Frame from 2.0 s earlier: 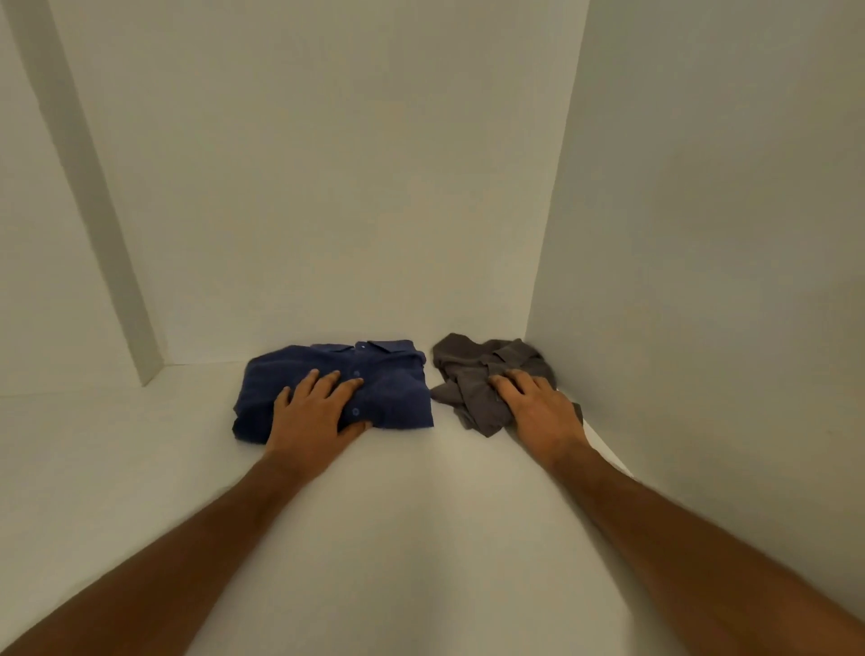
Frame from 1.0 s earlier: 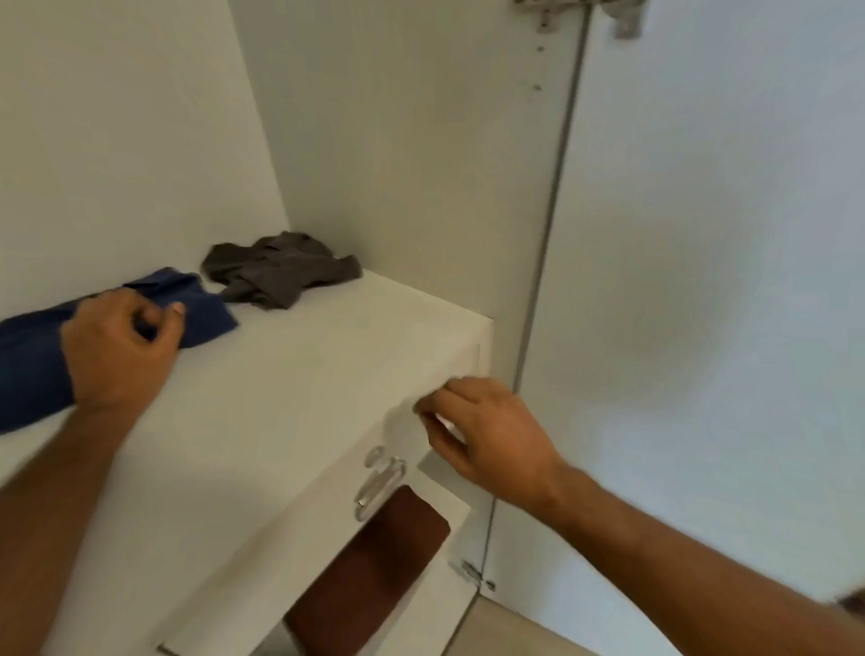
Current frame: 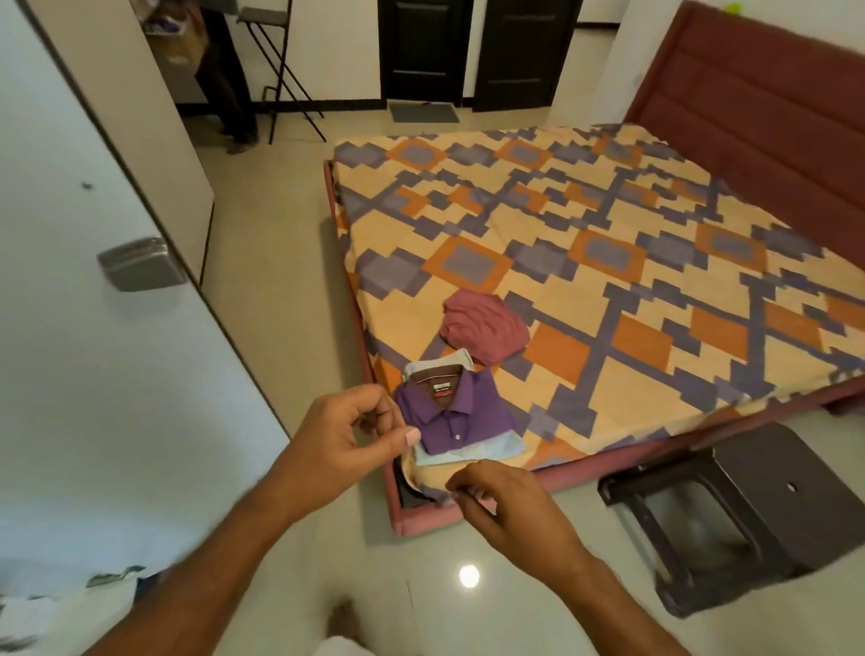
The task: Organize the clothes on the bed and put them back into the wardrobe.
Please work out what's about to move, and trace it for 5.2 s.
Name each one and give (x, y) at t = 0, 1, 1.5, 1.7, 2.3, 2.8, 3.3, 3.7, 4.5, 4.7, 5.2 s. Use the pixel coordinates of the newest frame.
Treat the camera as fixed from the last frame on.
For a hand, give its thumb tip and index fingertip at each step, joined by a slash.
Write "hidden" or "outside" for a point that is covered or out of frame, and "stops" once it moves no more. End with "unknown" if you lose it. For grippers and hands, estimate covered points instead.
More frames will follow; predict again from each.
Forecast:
pinkish-red T-shirt: (484, 326) (484, 326) (478, 312) (478, 315) (451, 298) (247, 423) hidden hidden hidden hidden hidden
left hand: (415, 429)/(381, 436) (486, 321)/(478, 324) (486, 362)/(483, 354) (486, 362)/(485, 348) (441, 328)/(430, 347) outside unknown
right hand: (458, 493)/(450, 486) (500, 354)/(501, 329) (478, 347)/(468, 310) (475, 345)/(465, 321) (471, 292)/(455, 281) (283, 420)/(226, 428) unknown

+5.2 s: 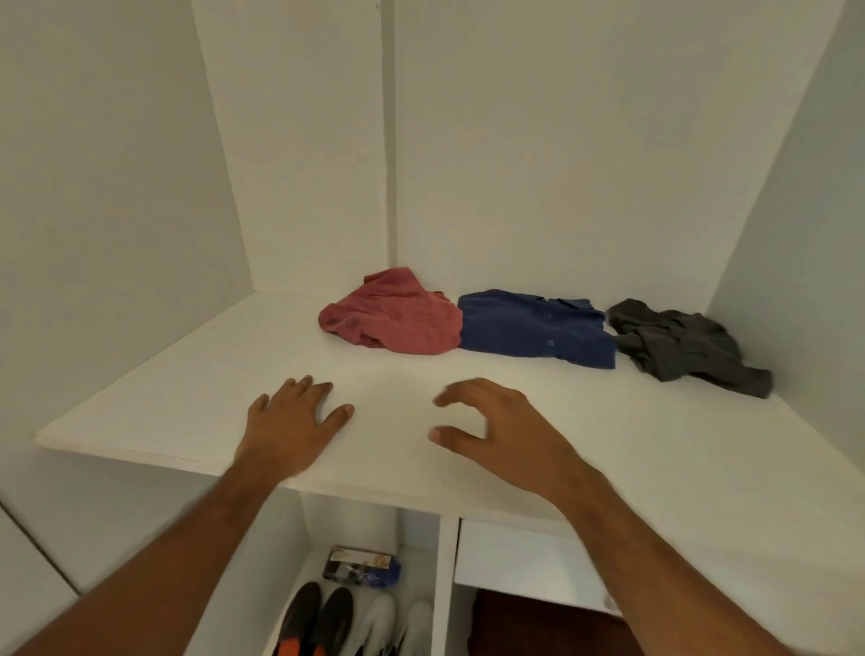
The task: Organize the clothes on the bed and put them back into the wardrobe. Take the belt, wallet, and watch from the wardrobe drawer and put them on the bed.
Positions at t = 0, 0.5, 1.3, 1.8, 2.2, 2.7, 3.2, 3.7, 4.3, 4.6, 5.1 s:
white drawer with metal handle: (547, 568) (547, 568) (645, 579) (651, 590) outside outside outside stops
left hand: (346, 405)/(328, 382) (427, 442)/(423, 405) (463, 446)/(455, 433) (463, 449)/(455, 426) (462, 447)/(453, 424) (464, 448)/(453, 424) (464, 451)/(456, 430) outside/(569, 641) outside/(567, 613) outside/(561, 621) (548, 627)/(542, 616)
right hand: (447, 440)/(449, 408) (532, 586)/(568, 475) outside/(634, 608) (648, 637)/(645, 624) outside outside outside outside outside outside outside

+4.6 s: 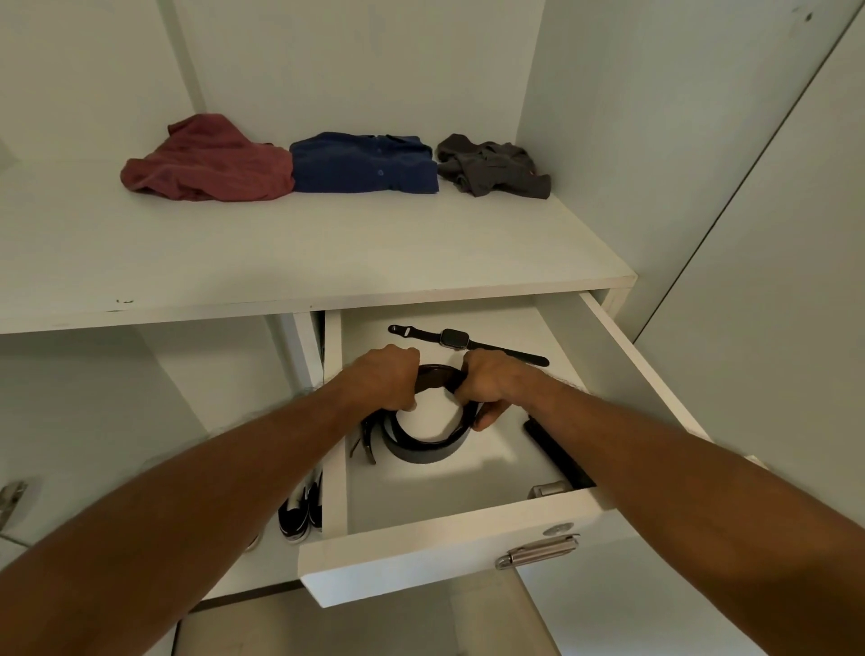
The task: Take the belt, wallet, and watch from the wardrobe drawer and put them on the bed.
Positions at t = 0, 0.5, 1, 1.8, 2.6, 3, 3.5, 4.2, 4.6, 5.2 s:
coiled black leather belt: (426, 414) (443, 410) (491, 405) (443, 392) (445, 394) (449, 395) (455, 391) (418, 345) (430, 327) hidden
black wallet: (557, 453) (557, 453) (557, 453) (557, 453) (557, 453) (557, 453) (603, 440) (571, 448) (718, 430) hidden
left hand: (412, 397)/(407, 371) (397, 375)/(396, 374) (390, 368)/(391, 352) (416, 407)/(423, 362) (409, 424)/(434, 397) (435, 437)/(430, 420) (446, 425)/(438, 410) (429, 379)/(408, 372) (469, 381)/(447, 378) unknown
right hand: (461, 404)/(464, 390) (480, 395)/(480, 371) (524, 389)/(521, 369) (449, 392)/(475, 382) (445, 412)/(450, 410) (516, 409)/(505, 371) (594, 455)/(562, 400) (567, 444)/(554, 394) (704, 399)/(769, 345) unknown

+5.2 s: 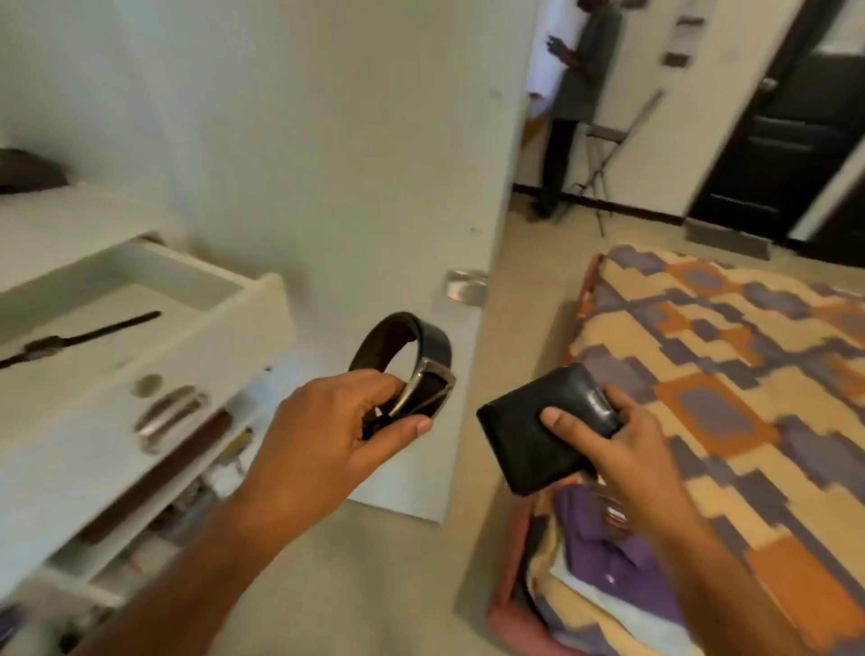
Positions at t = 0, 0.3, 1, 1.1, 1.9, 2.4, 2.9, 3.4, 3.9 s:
coiled black leather belt: (403, 371) (639, 508) (774, 574) (757, 572) (749, 572) hidden hidden hidden hidden
black wallet: (547, 427) (777, 617) outside (862, 641) (839, 609) hidden hidden hidden hidden
black smartwatch: (45, 348) (45, 348) (45, 348) (45, 348) (45, 348) (45, 348) (45, 348) (45, 348) (18, 337)
left hand: (443, 429)/(413, 438) (662, 559)/(620, 553) (778, 594)/(770, 592) (757, 588)/(754, 592) (748, 594)/(746, 580) (688, 532)/(679, 529) (308, 523)/(303, 514) (51, 466)/(57, 456) outside
right hand: (561, 424)/(575, 415) (797, 593)/(788, 593) outside outside (855, 629)/(862, 647) (764, 556)/(790, 582) (508, 500)/(514, 509) (136, 360)/(146, 367) (54, 313)/(68, 308)

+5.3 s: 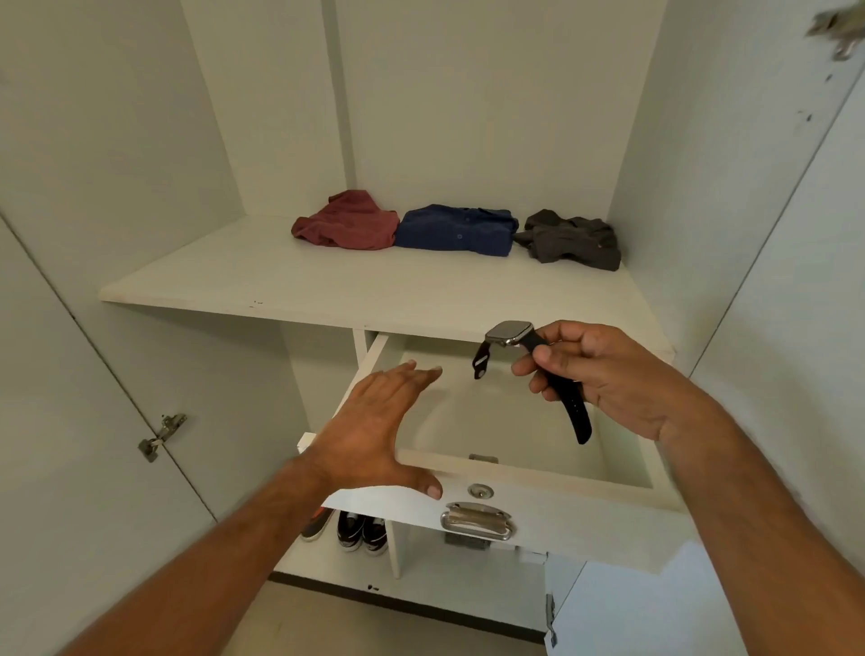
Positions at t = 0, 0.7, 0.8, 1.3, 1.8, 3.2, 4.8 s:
white drawer with metal handle: (481, 500) (486, 384) (486, 379) stops
black smartwatch: (511, 334) (555, 266) (539, 263) (505, 310) outside hidden hidden
left hand: (445, 488)/(438, 370) (466, 363)/(444, 323) (467, 359)/(443, 326) (464, 350)/(439, 323) outside unknown
right hand: (537, 357)/(521, 352) (577, 305)/(569, 291) (563, 302)/(556, 289) (527, 362)/(519, 346) outside unknown

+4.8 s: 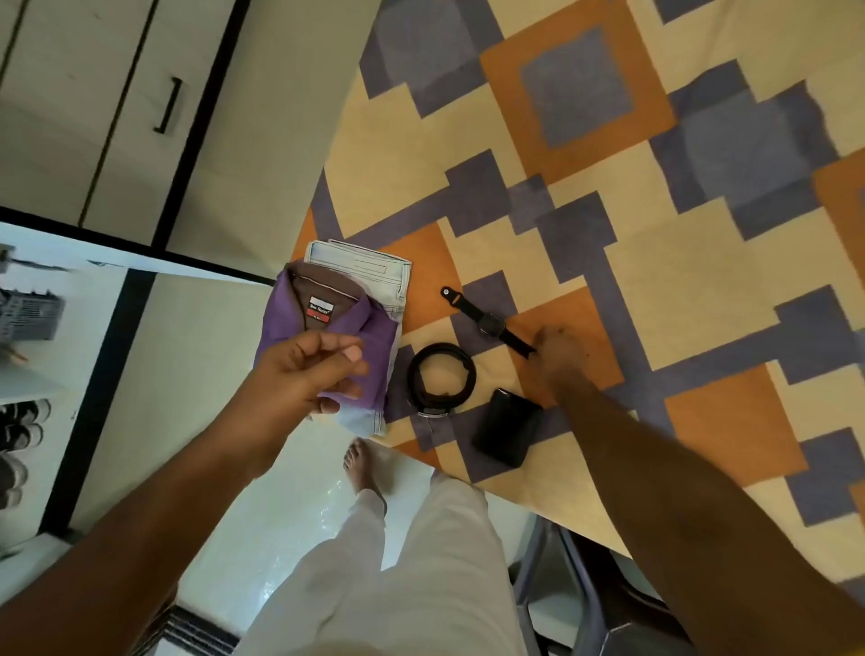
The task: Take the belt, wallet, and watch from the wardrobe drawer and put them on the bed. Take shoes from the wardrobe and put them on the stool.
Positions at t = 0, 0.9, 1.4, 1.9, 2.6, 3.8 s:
pair of gray shoes with orange insoles: (11, 480) (11, 480) (11, 480) (11, 480) (11, 480) outside
left hand: (353, 353)/(361, 348) outside outside outside outside (8, 491)/outside
right hand: (522, 342)/(525, 340) (232, 449)/(244, 466) outside outside outside outside

